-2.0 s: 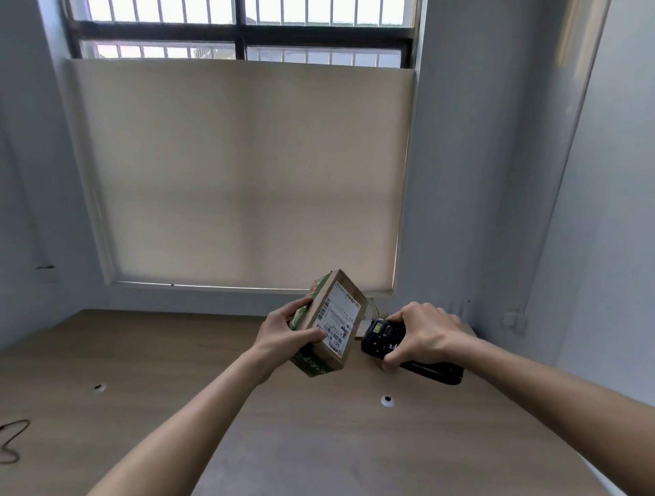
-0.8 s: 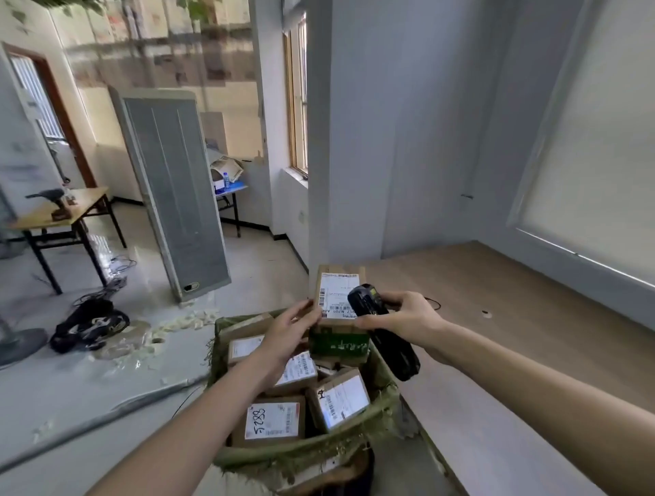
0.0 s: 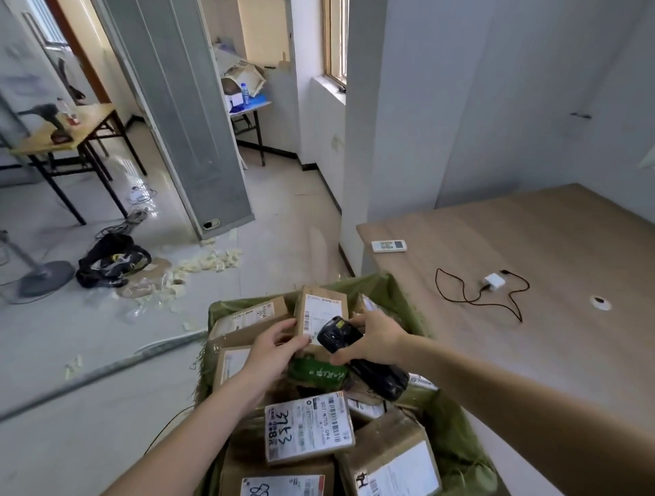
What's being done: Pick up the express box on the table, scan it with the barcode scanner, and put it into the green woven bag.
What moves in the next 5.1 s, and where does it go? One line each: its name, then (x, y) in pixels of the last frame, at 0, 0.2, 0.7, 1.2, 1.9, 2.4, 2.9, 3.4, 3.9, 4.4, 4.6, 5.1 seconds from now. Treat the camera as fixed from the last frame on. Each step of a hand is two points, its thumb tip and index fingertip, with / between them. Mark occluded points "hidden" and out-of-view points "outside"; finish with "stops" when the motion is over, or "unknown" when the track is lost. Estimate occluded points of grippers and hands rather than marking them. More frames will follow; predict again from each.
black handheld barcode scanner: (363, 358) (374, 347) (565, 387) hidden hidden hidden hidden hidden hidden hidden hidden hidden
cardboard express box with green tape: (318, 335) (326, 338) (331, 329) stops
left hand: (307, 336)/(298, 319) (305, 317)/(296, 310) (400, 298)/(400, 285) unknown
right hand: (330, 358)/(339, 336) (341, 350)/(351, 331) (497, 371)/(516, 324) unknown

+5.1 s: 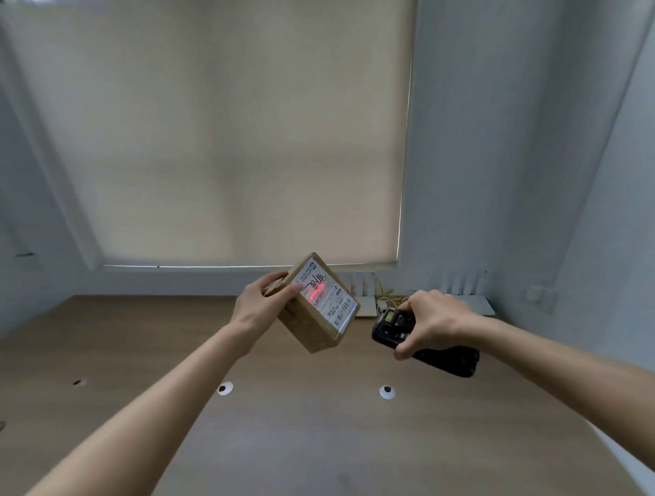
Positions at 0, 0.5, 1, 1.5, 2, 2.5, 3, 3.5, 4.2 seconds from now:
black handheld barcode scanner: (426, 344) (403, 345) (360, 341) (41, 395) outside hidden hidden hidden outside
brown cardboard express box with white label: (315, 303) (275, 305) (227, 308) outside hidden hidden hidden hidden hidden
left hand: (302, 285)/(294, 274) (259, 283)/(252, 270) (211, 286)/(207, 273) outside unknown
right hand: (394, 356)/(403, 333) (369, 363)/(379, 330) (321, 358)/(336, 327) outside/(12, 369) unknown

